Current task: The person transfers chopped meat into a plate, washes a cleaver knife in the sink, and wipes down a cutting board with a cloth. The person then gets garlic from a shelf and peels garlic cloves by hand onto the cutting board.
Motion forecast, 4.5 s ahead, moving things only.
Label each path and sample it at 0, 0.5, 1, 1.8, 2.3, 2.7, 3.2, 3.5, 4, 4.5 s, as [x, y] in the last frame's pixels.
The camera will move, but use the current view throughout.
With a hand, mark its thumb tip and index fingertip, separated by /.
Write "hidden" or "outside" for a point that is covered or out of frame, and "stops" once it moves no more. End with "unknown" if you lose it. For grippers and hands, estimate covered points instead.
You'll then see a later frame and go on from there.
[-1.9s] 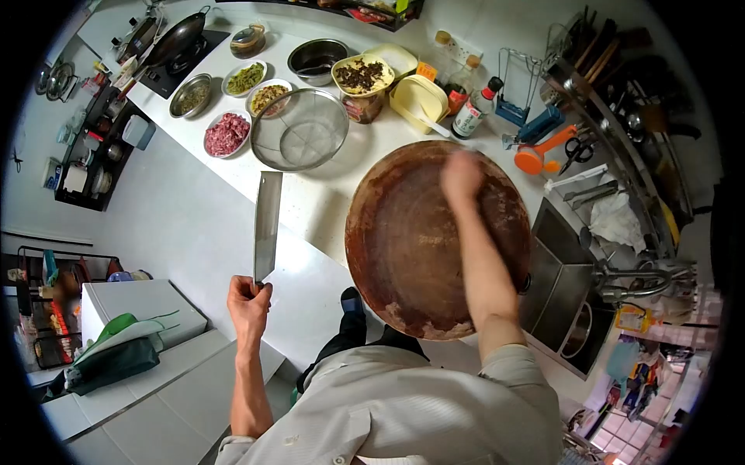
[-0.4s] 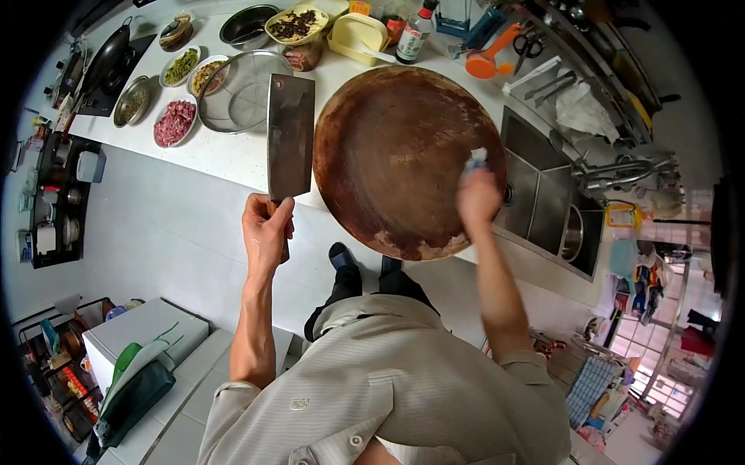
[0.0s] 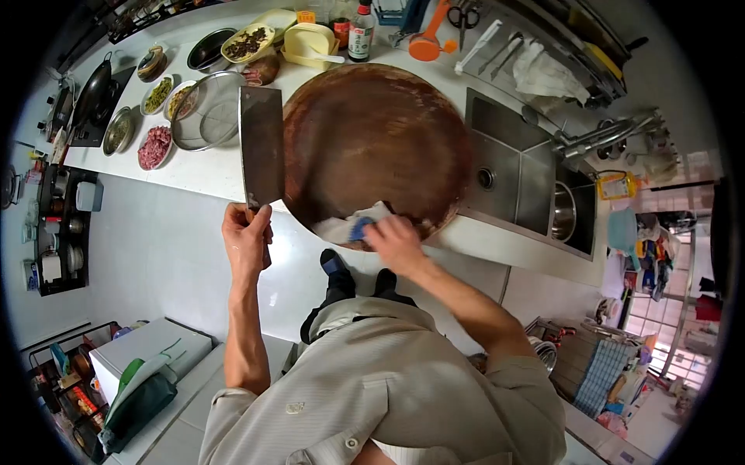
cleaver with wooden handle: [262, 160] [281, 215] [257, 227] [217, 174] [214, 166] [215, 188] [234, 161] [241, 141] [252, 137] [252, 171]
blue and white cloth: [354, 226] [433, 201] [408, 189] [336, 109] [298, 148] [378, 219] [300, 92] [458, 123] [315, 175] [470, 119]
left hand: [266, 205]/[255, 215] [296, 258]/[284, 269] [278, 265]/[268, 277] [228, 211]/[218, 221] [227, 204]/[218, 214] [233, 230]/[224, 242] [242, 205]/[232, 214] [245, 184]/[234, 189] [254, 182]/[243, 187] [266, 209]/[263, 222]
right hand: [378, 239]/[370, 229] [407, 216]/[407, 212] [419, 182]/[427, 159] [338, 104]/[335, 96] [270, 173]/[272, 173] [372, 233]/[372, 230] [310, 97]/[303, 92] [472, 117]/[473, 113] [307, 211]/[306, 210] [470, 144]/[472, 142]

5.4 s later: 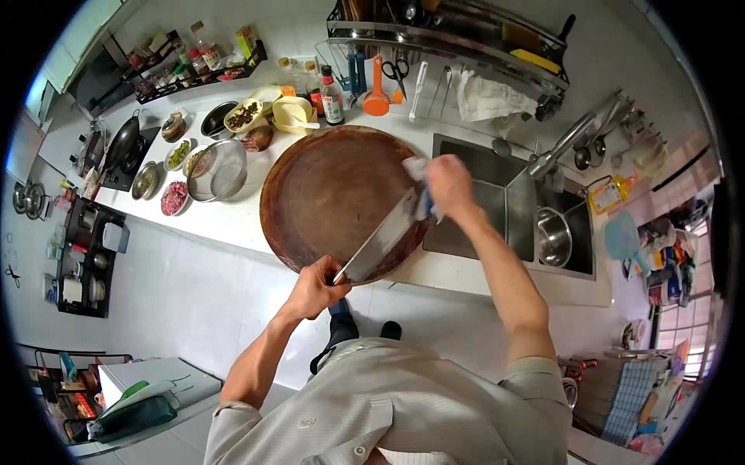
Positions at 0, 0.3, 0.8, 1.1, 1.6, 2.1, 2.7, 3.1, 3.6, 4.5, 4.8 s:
cleaver with wooden handle: [377, 243] [384, 234] [381, 230] [364, 194] [366, 217] [367, 212] [360, 219] [354, 221] [366, 185] [238, 201] [212, 230]
blue and white cloth: [423, 186] [421, 180] [402, 187] [370, 263] [419, 248] [337, 233] [327, 242] [383, 227] [380, 220] [391, 248] [412, 209]
left hand: [349, 285]/[338, 277] [353, 280]/[343, 274] [367, 261]/[356, 260] [348, 243]/[336, 239] [348, 254]/[338, 246] [339, 263]/[331, 252] [336, 268]/[328, 253] [344, 262]/[335, 252] [372, 251]/[367, 235] [237, 200]/[241, 193] [208, 229]/[209, 223]
right hand: [427, 170]/[434, 171] [437, 174]/[435, 177] [391, 204]/[391, 196] [376, 261]/[378, 262] [432, 225]/[423, 231] [345, 232]/[347, 231] [336, 246]/[335, 242] [392, 209]/[384, 205] [359, 229]/[370, 226] [382, 248]/[390, 249] [400, 211]/[413, 213]

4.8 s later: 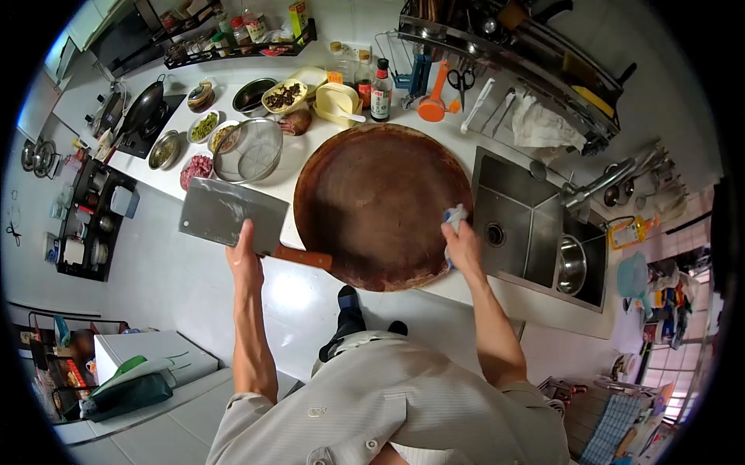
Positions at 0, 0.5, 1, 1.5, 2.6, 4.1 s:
cleaver with wooden handle: [246, 221] [394, 197] [398, 199] stops
blue and white cloth: [454, 224] [479, 263] [520, 279] [517, 228] [555, 210] [547, 132]
left hand: [243, 221]/[242, 213] [397, 208]/[393, 210] [386, 205]/[365, 204] [537, 260]/[538, 249] [558, 242]/[546, 209] [550, 117]/[534, 93]
right hand: [444, 225]/[454, 228] [485, 257]/[480, 259] [539, 284]/[533, 278] [534, 250]/[533, 237] [578, 208]/[576, 202] [558, 129]/[565, 125]

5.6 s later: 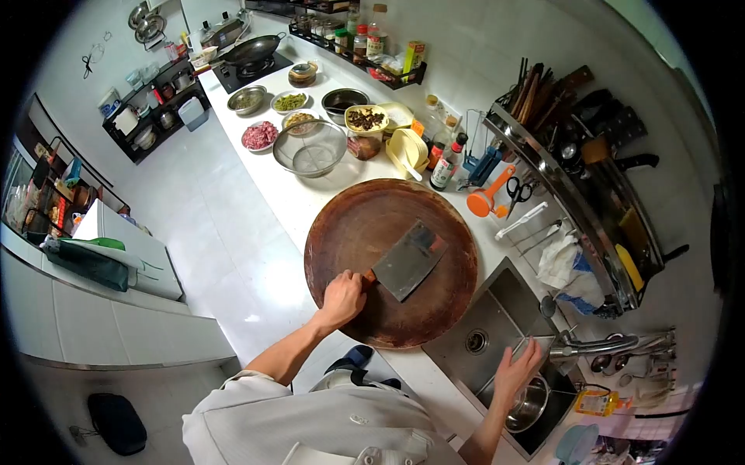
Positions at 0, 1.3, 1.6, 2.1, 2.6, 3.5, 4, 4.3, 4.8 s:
cleaver with wooden handle: [405, 264] [431, 274] [431, 274] [431, 274] hidden hidden hidden hidden hidden
left hand: [364, 295]/[358, 283] [377, 438]/[379, 434] [345, 439]/[347, 434] [235, 357]/[237, 353] [176, 287]/[177, 288] [141, 188]/[142, 190] [119, 157]/[120, 158] [110, 168]/[111, 170] [91, 180]/[91, 182]
right hand: [513, 350]/[535, 338] [443, 427]/[454, 414] [403, 430]/[409, 414] [304, 367]/[308, 350] [233, 285]/[231, 273] [179, 183]/[178, 179] [162, 150]/[161, 148] [144, 155]/[142, 156] [98, 173]/[96, 176]

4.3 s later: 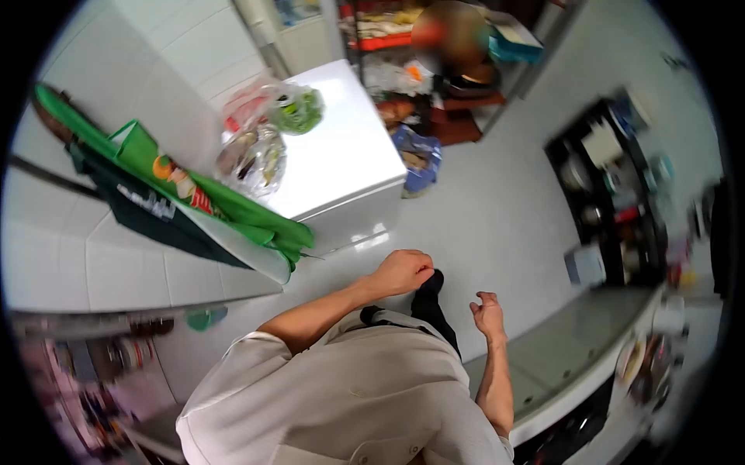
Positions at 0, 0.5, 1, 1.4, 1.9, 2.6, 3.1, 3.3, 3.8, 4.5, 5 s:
garlic bulb: hidden hidden hidden hidden hidden [403, 17] [415, 62] [411, 65] [407, 69] [402, 56] [405, 61]
left hand: [429, 270]/[427, 269] [437, 170]/[434, 170] [424, 99]/[420, 100] [413, 106]/[411, 108] [433, 85]/[429, 88] [420, 65]/[415, 67] [417, 55]/[408, 60] [413, 57]/[404, 63] [409, 58]/[403, 68] [386, 53]/[399, 56] [406, 49]/[403, 59]
right hand: [473, 305]/[478, 295] [482, 154]/[479, 145] [453, 55]/[446, 49] outside [390, 35]/[386, 27] [413, 17]/[398, 12] [420, 57]/[407, 60] [416, 62]/[411, 69] [412, 67]/[407, 71] [405, 49]/[405, 59] [413, 64]/[409, 70]

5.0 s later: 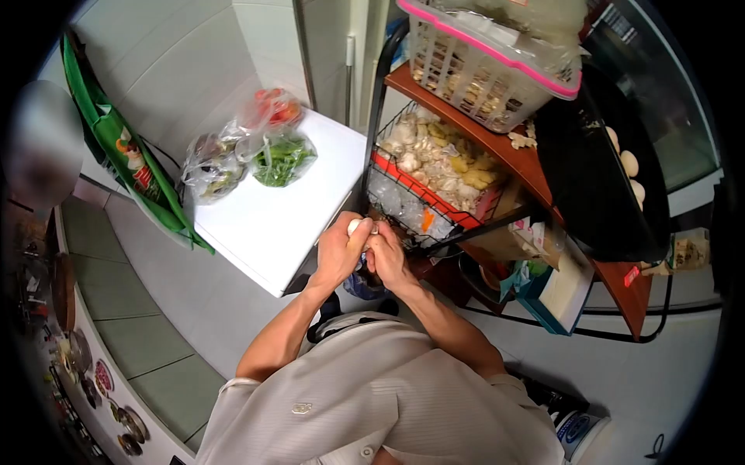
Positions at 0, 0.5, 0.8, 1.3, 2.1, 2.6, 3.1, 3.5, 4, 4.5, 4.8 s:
garlic bulb: [360, 229] [369, 230] [364, 217] [370, 230] [386, 244] [409, 237] [415, 230] [424, 178] hidden hidden hidden
bunch of garlic cloves: hidden hidden hidden hidden hidden hidden [435, 241] [442, 253] [414, 224] [395, 232] [398, 231]
left hand: [365, 223]/[359, 226] [374, 218]/[375, 225] [351, 196]/[373, 213] [360, 203]/[374, 219] [388, 216]/[392, 236] [415, 213]/[415, 233] [419, 206]/[422, 226] [430, 164]/[426, 178] [409, 213]/[432, 221] [384, 210]/[399, 219] [384, 221]/[396, 222]
right hand: [369, 238]/[362, 238] [383, 231]/[376, 226] [388, 215]/[375, 213] [378, 228]/[382, 209] [392, 240]/[394, 230] [420, 231]/[415, 225] [436, 229]/[429, 223] [437, 234]/[432, 232] [412, 238]/[415, 218] [409, 233]/[404, 223] [410, 220]/[409, 215]

